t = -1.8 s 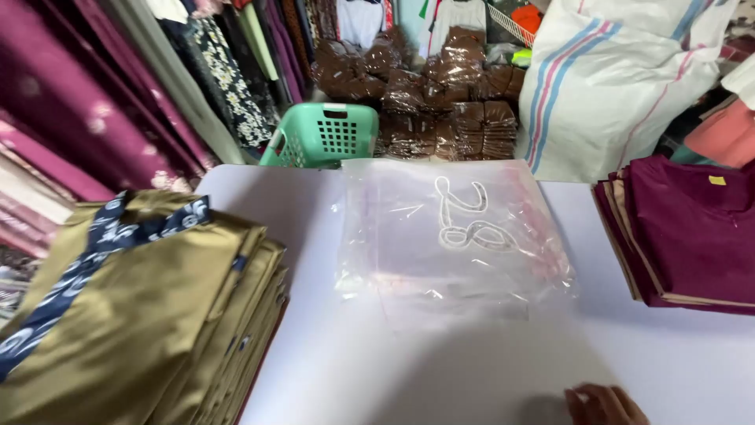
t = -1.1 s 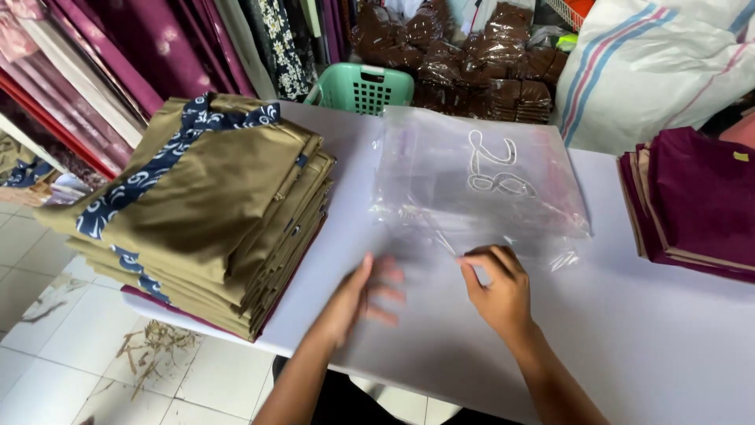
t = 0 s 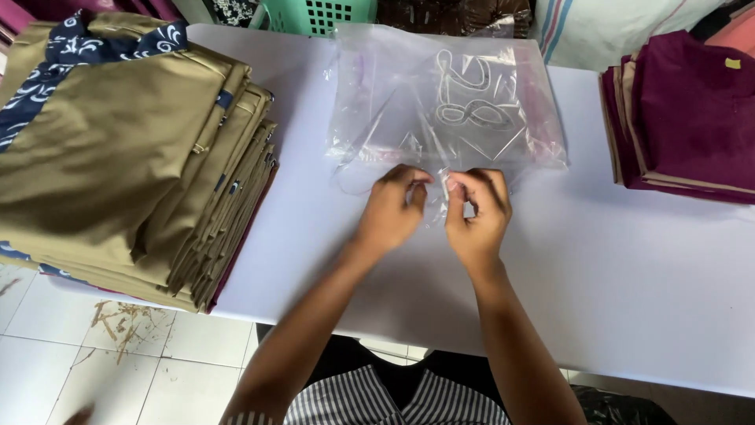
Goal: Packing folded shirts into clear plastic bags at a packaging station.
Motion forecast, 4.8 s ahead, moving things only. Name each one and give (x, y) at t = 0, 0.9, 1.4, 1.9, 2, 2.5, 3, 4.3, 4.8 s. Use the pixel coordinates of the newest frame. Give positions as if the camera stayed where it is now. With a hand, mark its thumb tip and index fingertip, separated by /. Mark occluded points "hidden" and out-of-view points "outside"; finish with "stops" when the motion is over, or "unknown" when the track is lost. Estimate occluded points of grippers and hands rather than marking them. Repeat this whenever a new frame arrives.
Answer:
clear plastic bag: (427, 139) (444, 145) (425, 138) (404, 140) (401, 138) (421, 140) (405, 147) (412, 167) (394, 164)
left hand: (422, 185)/(427, 182) (442, 106)/(401, 77) (437, 69)/(371, 60) (446, 77)/(369, 64) (451, 80)/(367, 61) (402, 52)/(427, 65) (440, 134)/(431, 113) (350, 263)/(353, 238) (335, 228)/(334, 212)
right hand: (458, 182)/(452, 176) (460, 204)/(459, 181) (464, 235)/(466, 201) (453, 232)/(456, 203) (453, 233)/(456, 203) (450, 233)/(447, 207) (456, 231)/(456, 205) (459, 259)/(484, 206) (454, 241)/(465, 204)

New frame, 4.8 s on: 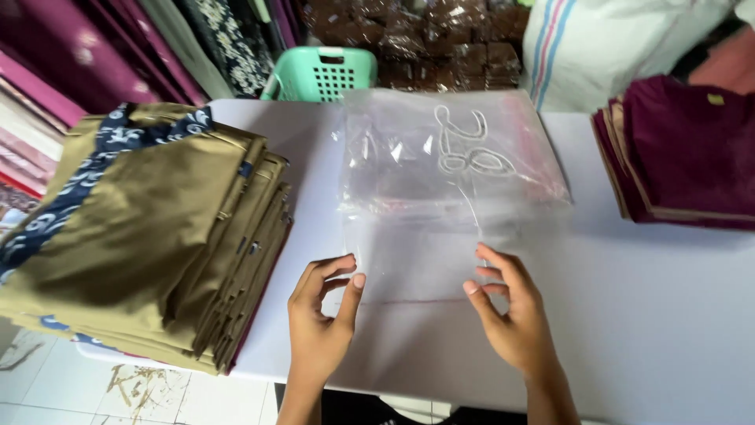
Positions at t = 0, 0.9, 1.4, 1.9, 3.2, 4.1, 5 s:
folded olive shirt with navy trim: (127, 215) (152, 199) (161, 206) (177, 202) (385, 228) (525, 254) (525, 288)
left hand: (355, 278)/(353, 263) outside (33, 211)/(22, 231) (94, 179)/(80, 177) (301, 191)/(290, 163) (528, 262)/(513, 227) (484, 261)/(536, 210)
right hand: (470, 284)/(478, 247) (204, 231)/(237, 208) (195, 204)/(217, 202) (160, 185)/(237, 152) (422, 220)/(458, 168) (542, 264)/(556, 200) (533, 293)/(531, 235)

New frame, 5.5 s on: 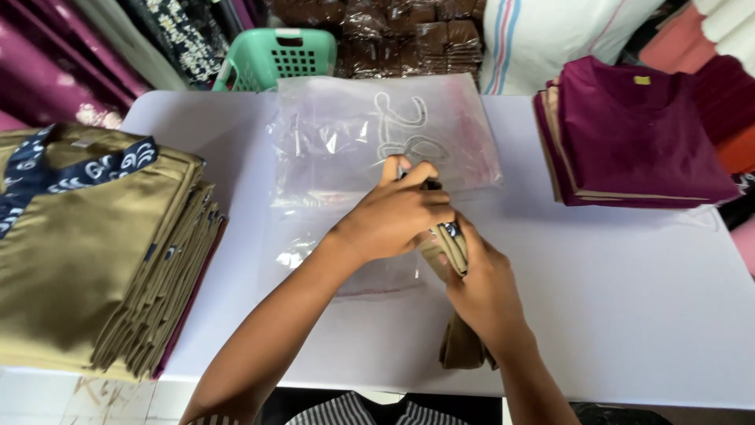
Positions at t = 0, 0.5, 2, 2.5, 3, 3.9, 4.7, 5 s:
clear plastic bag: (342, 213) (340, 212) (351, 159) (398, 109) (417, 168) (426, 193) (433, 239) (432, 247)
folded olive shirt with navy trim: (454, 269) (495, 262) (530, 262) (532, 286) (454, 276) (426, 261) (418, 243) (416, 245)
left hand: (430, 237)/(436, 221) (367, 275)/(368, 253) (267, 130)/(273, 126) (346, 166)/(337, 141) (379, 182)/(386, 175) (374, 250)/(385, 224) (399, 321)/(419, 321) (384, 348)/(402, 334)
right hand: (443, 261)/(456, 211) (493, 250)/(508, 212) (524, 255)/(545, 228) (522, 285)/(540, 255) (479, 293)/(444, 244) (429, 257)/(444, 220) (405, 251)/(431, 208) (412, 231)/(428, 204)

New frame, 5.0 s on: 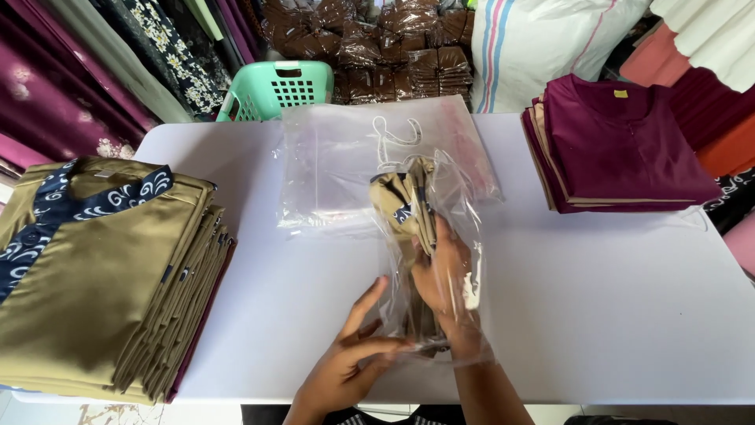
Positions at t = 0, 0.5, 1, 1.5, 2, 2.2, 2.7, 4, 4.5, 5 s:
clear plastic bag: (434, 254) (432, 245) (436, 252) (432, 253) (422, 252) (421, 250) (417, 260) (423, 275) stops
folded olive shirt with navy trim: (419, 254) (424, 245) (423, 250) (420, 248) (418, 252) (420, 252) (411, 261) (424, 271) stops
left hand: (394, 351)/(411, 335) (364, 327)/(371, 315) (381, 335)/(381, 318) (389, 341)/(387, 320) (390, 347)/(369, 325) (375, 346)/(375, 336) (379, 348)/(371, 341) (428, 386)/(420, 386) (328, 264)/(320, 262) (337, 236)/(330, 238)
right hand: (414, 240)/(428, 214) (424, 233)/(442, 203) (429, 231)/(434, 207) (427, 227)/(446, 202) (412, 231)/(427, 212) (417, 234)/(438, 200) (428, 251)/(442, 196) (405, 264)/(416, 224) (371, 324)/(362, 283) (375, 309)/(363, 280)

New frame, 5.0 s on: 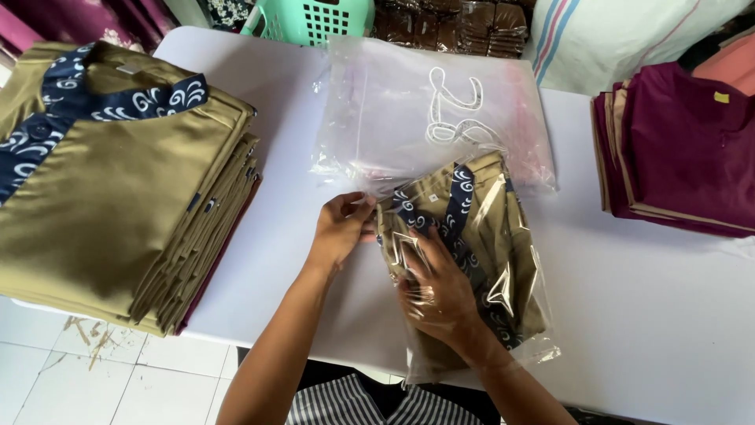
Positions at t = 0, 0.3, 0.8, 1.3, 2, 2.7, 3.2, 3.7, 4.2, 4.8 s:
clear plastic bag: (462, 262) (465, 268) (468, 258) (470, 257) (466, 260) (453, 262) (459, 267) (449, 261) stops
folded olive shirt with navy trim: (462, 257) (463, 263) (468, 255) (467, 254) (464, 256) (451, 252) (457, 258) (447, 251) stops
left hand: (378, 197)/(365, 197) (376, 196)/(366, 197) (384, 202)/(381, 208) (397, 242)/(388, 243) (413, 308)/(415, 304) (388, 315)/(390, 305) (391, 320)/(392, 311) (383, 321)/(385, 308) (381, 324)/(382, 310) (373, 323)/(369, 307)
right hand: (406, 283)/(402, 251) (408, 299)/(403, 258) (417, 289)/(420, 264) (427, 271)/(429, 258) (418, 258)/(425, 241) (389, 251)/(397, 207) (397, 216)/(394, 204) (373, 223)/(384, 219) (378, 222)/(379, 201) (407, 252)/(428, 209)

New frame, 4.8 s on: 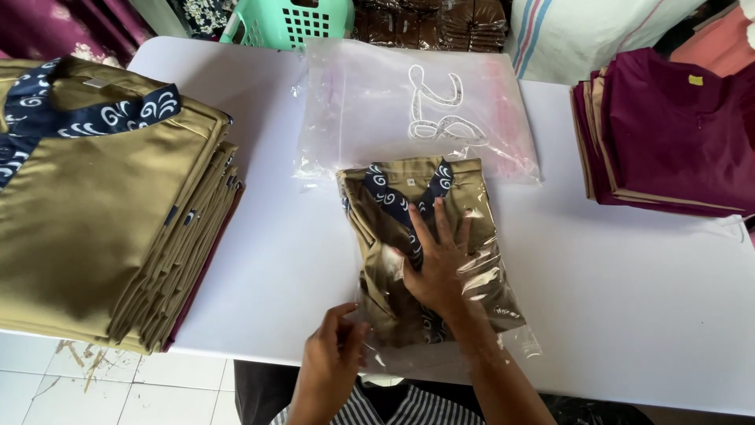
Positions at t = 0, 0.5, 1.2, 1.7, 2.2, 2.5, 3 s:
clear plastic bag: (431, 260) (428, 266) (420, 268) (414, 264) (430, 275) stops
folded olive shirt with navy trim: (428, 251) (426, 256) (418, 259) (414, 256) (428, 267) stops
left hand: (363, 326)/(359, 310) (362, 197)/(342, 188) (355, 195)/(339, 180) (351, 194)/(330, 176) (365, 277)/(336, 243) (330, 298)/(338, 270) (356, 290)/(373, 287)
right hand: (394, 252)/(412, 208) (372, 286)/(359, 249) (349, 361)/(333, 314) (392, 351)/(401, 294) (489, 361)/(493, 354) (566, 364)/(560, 363) (543, 303)/(533, 296)

